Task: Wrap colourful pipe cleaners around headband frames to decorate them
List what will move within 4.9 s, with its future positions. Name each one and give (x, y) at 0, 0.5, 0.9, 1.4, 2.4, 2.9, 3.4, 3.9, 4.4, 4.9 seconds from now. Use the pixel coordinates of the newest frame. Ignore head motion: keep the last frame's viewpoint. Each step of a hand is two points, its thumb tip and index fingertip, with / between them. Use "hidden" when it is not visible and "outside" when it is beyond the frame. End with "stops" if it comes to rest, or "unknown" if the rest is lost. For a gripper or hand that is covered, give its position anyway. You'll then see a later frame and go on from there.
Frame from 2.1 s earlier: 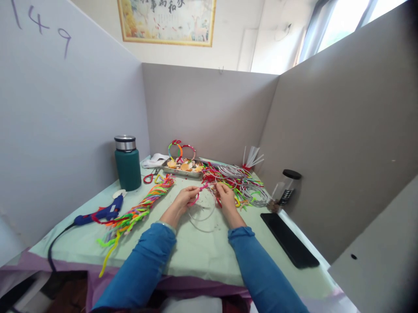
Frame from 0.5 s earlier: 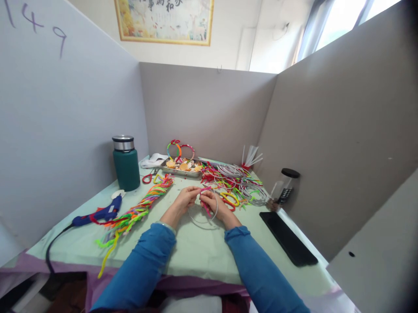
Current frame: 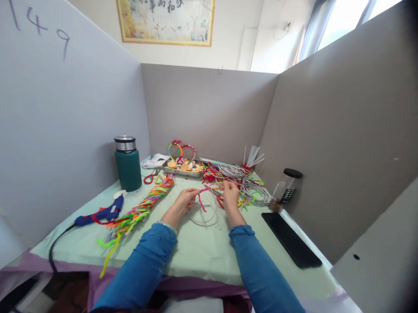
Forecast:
pink pipe cleaner: (201, 194) (196, 194) (197, 189) (199, 191) (199, 188) stops
right hand: (200, 192)/(197, 199) (199, 181)/(192, 176) (195, 202)/(194, 203) (198, 197)/(198, 204) (199, 199)/(199, 202) (201, 196)/(201, 197) (203, 196)/(203, 196) (202, 195)/(204, 196) (203, 196)/(204, 198) (206, 193)/(205, 196)

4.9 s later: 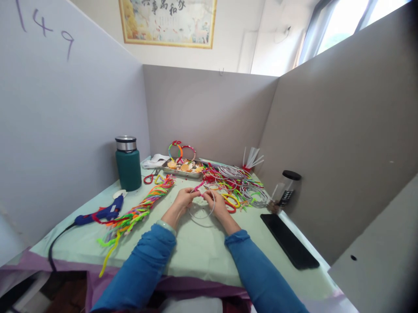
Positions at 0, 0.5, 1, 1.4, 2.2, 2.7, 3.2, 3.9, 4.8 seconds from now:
grey headband frame: (202, 202) (200, 201) (198, 197) (195, 197) (194, 196) (194, 196) (194, 196) (196, 195) (203, 204)
pink pipe cleaner: (199, 187) (196, 190) (192, 186) (187, 185) (184, 184) (184, 184) (185, 184) (193, 185) (202, 188)
red and yellow scissors: (227, 201) (218, 198) (214, 194) (212, 200) (211, 199) (211, 199) (212, 200) (217, 198) (230, 203)
left hand: (203, 192)/(197, 195) (201, 191)/(195, 192) (196, 188)/(191, 189) (191, 186)/(188, 187) (188, 185)/(185, 185) (189, 184)/(186, 185) (189, 184)/(186, 185) (195, 186)/(191, 186) (203, 190)/(201, 188)
right hand: (206, 194)/(205, 197) (223, 200)/(224, 197) (215, 199)/(215, 191) (211, 208)/(210, 195) (212, 205)/(210, 195) (212, 206)/(210, 196) (211, 207)/(210, 196) (220, 201)/(219, 195) (201, 200)/(200, 207)

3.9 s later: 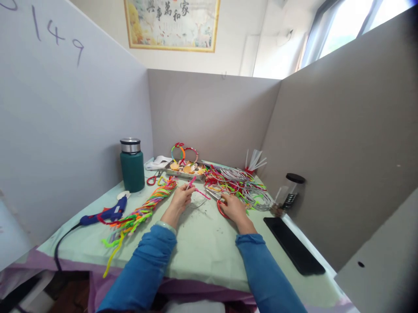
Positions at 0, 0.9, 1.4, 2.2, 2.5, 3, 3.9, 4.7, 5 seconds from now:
grey headband frame: (198, 197) (205, 206) (205, 209) (206, 213) (206, 214) (205, 215) (207, 213) (209, 211) (209, 209)
pink pipe cleaner: (195, 187) (205, 190) (204, 197) (205, 203) (203, 204) (203, 203) (204, 202) (209, 202) (209, 202)
red and yellow scissors: (219, 200) (233, 205) stops
left hand: (197, 188)/(193, 188) (205, 192)/(203, 190) (205, 194)/(205, 194) (209, 197)/(205, 199) (206, 197)/(203, 198) (205, 198)/(204, 201) (208, 196)/(204, 199) (209, 196)/(208, 199) (208, 195)/(209, 199)
right hand: (222, 203)/(221, 197) (204, 202)/(203, 209) (207, 196)/(208, 201) (210, 194)/(210, 199) (210, 195)/(209, 199) (210, 196)/(208, 199) (211, 195)/(211, 200) stops

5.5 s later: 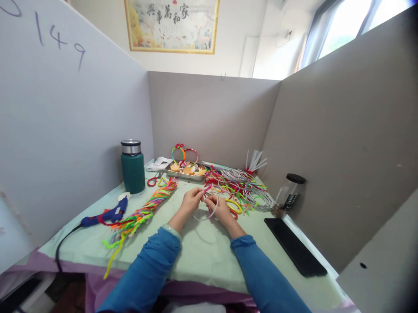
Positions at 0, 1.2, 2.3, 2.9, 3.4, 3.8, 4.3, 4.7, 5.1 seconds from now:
grey headband frame: (205, 203) (200, 197) (194, 196) (204, 214) (205, 218) (205, 209) (208, 214) stops
pink pipe cleaner: (206, 190) (202, 192) (204, 189) (215, 206) (215, 208) (207, 195) (210, 196) (209, 195) (209, 192)
right hand: (206, 199)/(207, 204) (206, 201)/(206, 204) (214, 194)/(213, 193) (213, 195)/(213, 199) unknown

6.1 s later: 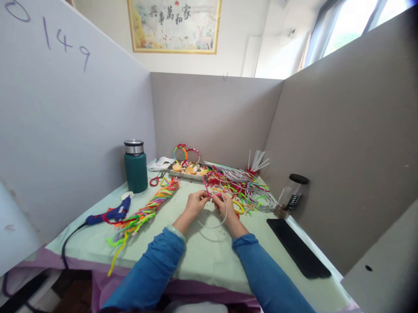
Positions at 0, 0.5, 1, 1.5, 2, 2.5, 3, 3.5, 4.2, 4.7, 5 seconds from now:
grey headband frame: (212, 211) (211, 210) (211, 211) (210, 209) (206, 209) (207, 226) (207, 221) (208, 212) (204, 208) stops
pink pipe cleaner: (210, 192) (209, 193) (206, 193) (208, 195) (207, 195) (214, 212) (213, 202) (211, 197) (204, 194) stops
left hand: (210, 198)/(210, 200) (209, 200)/(210, 201) (210, 198)/(207, 201) (210, 200)/(209, 202) (209, 198)/(208, 200) (214, 215)/(214, 216) (210, 205)/(211, 209) (206, 196)/(207, 200) unknown
right hand: (213, 195)/(214, 200) (212, 195)/(214, 201) (211, 197)/(213, 200) (213, 196)/(215, 200) (211, 199)/(211, 195) (213, 201)/(213, 204) (214, 199)/(213, 199) (216, 194)/(216, 197) (204, 205)/(204, 205) stops

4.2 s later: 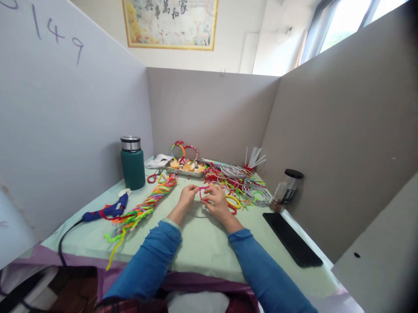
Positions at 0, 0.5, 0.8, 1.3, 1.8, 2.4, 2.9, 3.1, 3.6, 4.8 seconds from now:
grey headband frame: (202, 203) (202, 205) (202, 204) (205, 202) (206, 203) (201, 202) (202, 199) (204, 202) (205, 202) (207, 215)
pink pipe cleaner: (202, 190) (201, 191) (202, 191) (200, 190) (204, 189) (206, 186) (204, 184) (204, 187) (205, 188) (214, 197)
right hand: (201, 201)/(201, 201) (203, 200)/(201, 200) (204, 200)/(203, 201) (219, 187)/(212, 188) (202, 197)/(203, 203) (206, 194)/(206, 198) (207, 195)/(207, 198) (208, 195)/(208, 198) (208, 195)/(208, 193) (216, 188)/(214, 191)

